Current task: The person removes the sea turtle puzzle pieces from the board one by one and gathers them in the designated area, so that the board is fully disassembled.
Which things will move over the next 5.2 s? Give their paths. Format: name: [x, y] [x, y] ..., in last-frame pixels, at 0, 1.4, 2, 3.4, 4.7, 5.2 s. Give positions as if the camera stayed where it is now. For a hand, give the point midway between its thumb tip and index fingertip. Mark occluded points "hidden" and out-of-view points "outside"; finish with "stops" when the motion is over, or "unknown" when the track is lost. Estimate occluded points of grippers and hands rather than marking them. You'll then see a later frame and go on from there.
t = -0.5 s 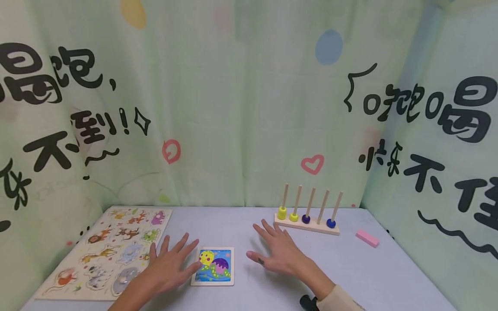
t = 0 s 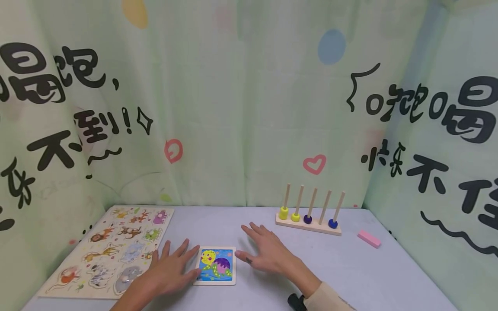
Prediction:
left hand: [208, 255] [208, 260] [208, 260] [210, 267] stops
right hand: [246, 237] [213, 248] stops

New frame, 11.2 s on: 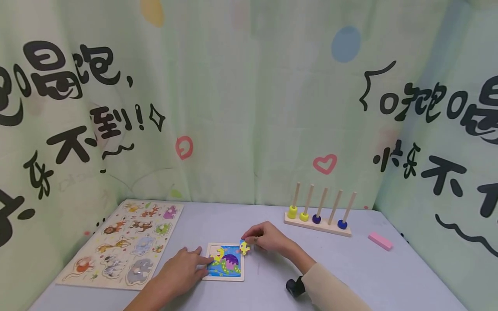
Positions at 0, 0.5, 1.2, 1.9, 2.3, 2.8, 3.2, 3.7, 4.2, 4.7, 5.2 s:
yellow and blue turtle face corner jigsaw piece: [244, 248] [256, 251] [259, 253] stops
right hand: [251, 238] [262, 242] [265, 245] [266, 245] [263, 242] [248, 242] [235, 243] [229, 244] stops

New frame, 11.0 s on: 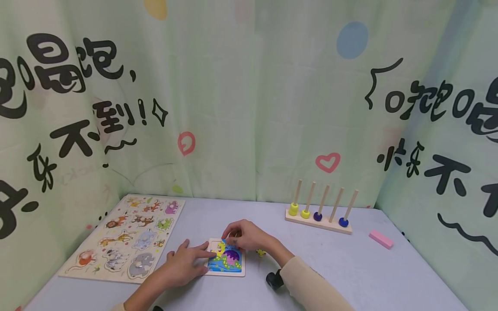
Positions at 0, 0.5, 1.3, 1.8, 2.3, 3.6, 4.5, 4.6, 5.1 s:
blue jigsaw edge piece with yellow tab: [226, 244] [225, 245] [226, 244] [235, 241] [257, 242] [276, 250] stops
right hand: [233, 239] [233, 239] [234, 237] [242, 234] [262, 235] [282, 242] stops

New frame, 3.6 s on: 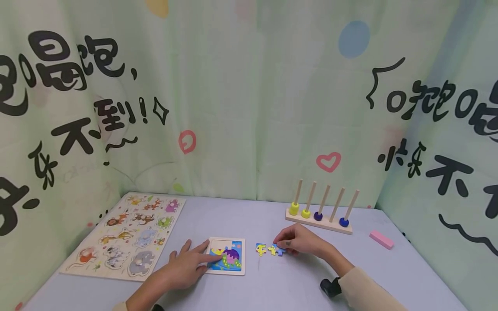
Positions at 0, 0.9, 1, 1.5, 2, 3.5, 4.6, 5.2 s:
right hand: [282, 242] [282, 242] [283, 242] [280, 239] [266, 237] [240, 241] stops

